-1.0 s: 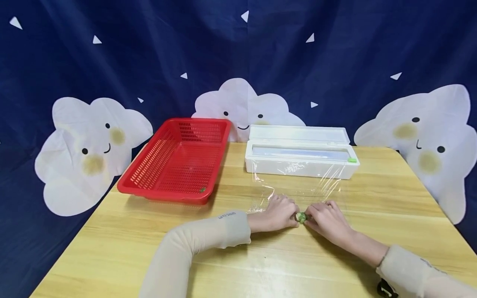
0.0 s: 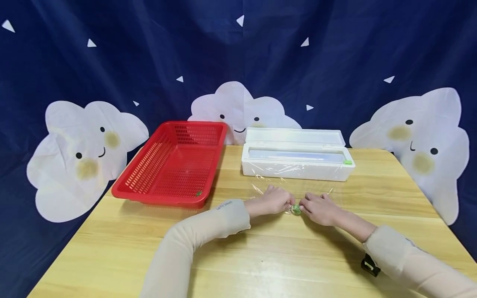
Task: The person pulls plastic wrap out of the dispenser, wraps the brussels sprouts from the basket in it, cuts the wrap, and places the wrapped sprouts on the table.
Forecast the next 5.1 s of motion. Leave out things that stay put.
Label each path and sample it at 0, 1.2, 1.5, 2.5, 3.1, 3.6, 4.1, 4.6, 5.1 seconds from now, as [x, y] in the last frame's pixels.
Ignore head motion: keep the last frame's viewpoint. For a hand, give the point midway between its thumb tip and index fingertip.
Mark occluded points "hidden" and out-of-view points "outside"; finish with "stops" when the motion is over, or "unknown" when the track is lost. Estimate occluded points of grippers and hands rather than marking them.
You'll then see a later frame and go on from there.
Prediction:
green brussels sprout: [296, 209] [298, 207] [296, 205] [294, 195] [296, 193] [298, 193] [297, 195] hidden hidden
sheet of clear plastic wrap: [295, 195] [297, 194] [297, 192] [295, 185] [297, 185] [298, 186] [306, 192] [321, 193] [321, 193]
left hand: [291, 207] [295, 210] [294, 208] [293, 193] [293, 198] [294, 200] [296, 199] [307, 187] [343, 162]
right hand: [299, 210] [301, 211] [299, 208] [298, 193] [296, 190] [301, 195] [348, 150] [345, 160] [345, 162]

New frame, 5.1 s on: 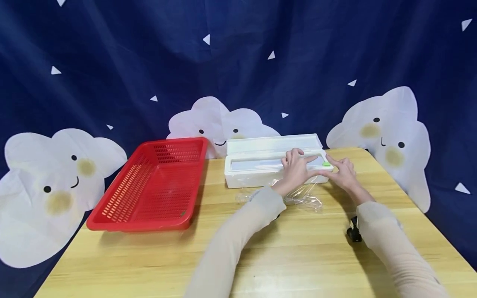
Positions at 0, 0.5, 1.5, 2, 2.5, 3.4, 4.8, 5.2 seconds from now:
left hand: [321, 164] [331, 162] [326, 165] [314, 165] [265, 165] [235, 167] [235, 161] [265, 172]
right hand: [324, 163] [325, 164] [323, 164] [324, 163] [323, 162] [322, 161] [323, 158] [310, 167]

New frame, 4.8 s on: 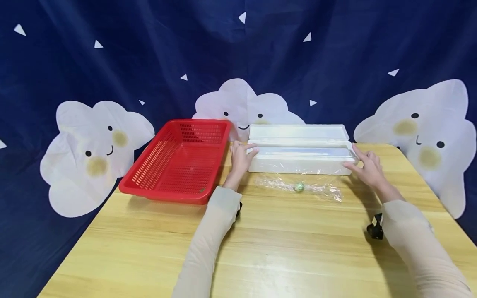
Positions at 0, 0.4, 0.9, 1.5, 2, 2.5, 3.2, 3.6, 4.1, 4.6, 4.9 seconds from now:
left hand: [257, 147] [287, 160] [298, 188] [297, 187] [296, 184] [298, 186] [298, 195] [296, 195] [285, 187] [300, 192] [298, 198]
right hand: [350, 152] [335, 160] [302, 188] [299, 187] [299, 184] [300, 185] [299, 188] [302, 196] [302, 191] [300, 190] [306, 183]

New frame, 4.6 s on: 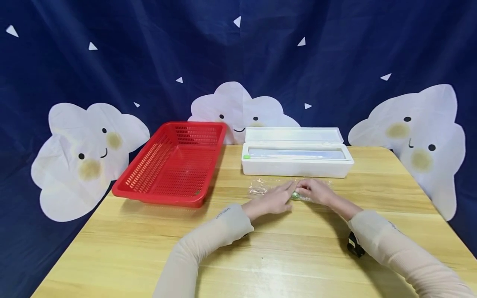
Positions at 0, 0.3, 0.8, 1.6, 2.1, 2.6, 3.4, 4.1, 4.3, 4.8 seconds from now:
green brussels sprout: [296, 195] [295, 194] [294, 192] [292, 198] [290, 205] [291, 202] [292, 199] [294, 201] [292, 203] [292, 206]
sheet of clear plastic wrap: [294, 194] [295, 194] [294, 190] [292, 197] [290, 205] [289, 201] [290, 198] [292, 200] [290, 201] [293, 209]
left hand: [294, 195] [293, 201] [293, 200] [289, 205] [287, 210] [289, 212] [285, 204] [286, 194] [281, 193] [292, 191]
right hand: [295, 192] [301, 185] [292, 193] [294, 200] [291, 205] [292, 200] [297, 204] [301, 206] [299, 212] [294, 222]

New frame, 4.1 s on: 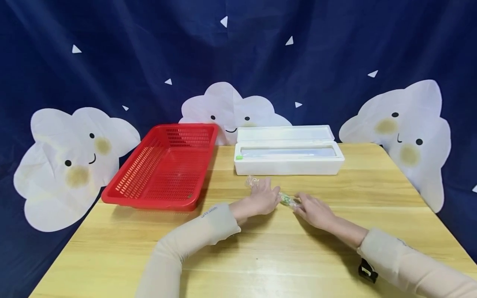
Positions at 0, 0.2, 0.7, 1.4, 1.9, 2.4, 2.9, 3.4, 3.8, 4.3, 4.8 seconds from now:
green brussels sprout: [287, 200] [285, 202] [285, 205] [285, 206] [286, 205] [288, 207] [287, 208] stops
sheet of clear plastic wrap: [285, 199] [283, 200] [286, 208] [288, 220] [291, 218] [289, 210] [287, 200] [286, 200] [286, 192] [284, 196] [282, 195]
left hand: [279, 193] [274, 193] [285, 190] [290, 191] [293, 193] [293, 195] [290, 195] [278, 190] [282, 210] stops
right hand: [294, 204] [292, 210] [288, 221] [291, 214] [289, 221] [287, 211] [287, 204] [290, 200] stops

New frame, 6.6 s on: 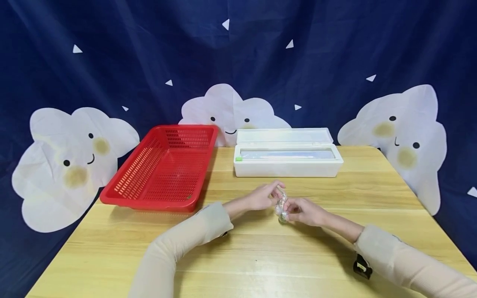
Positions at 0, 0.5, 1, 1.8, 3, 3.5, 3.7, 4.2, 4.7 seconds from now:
green brussels sprout: [283, 216] [283, 212] [282, 210] [281, 206] [281, 208] [281, 201] [280, 200] [281, 202] [280, 204]
left hand: [281, 196] [278, 201] [287, 204] [280, 193] [282, 199] [281, 196] [282, 196] [281, 203] [279, 203]
right hand: [284, 217] [282, 208] [280, 202] [279, 209] [281, 209] [279, 205] [278, 203] [281, 206] [281, 209]

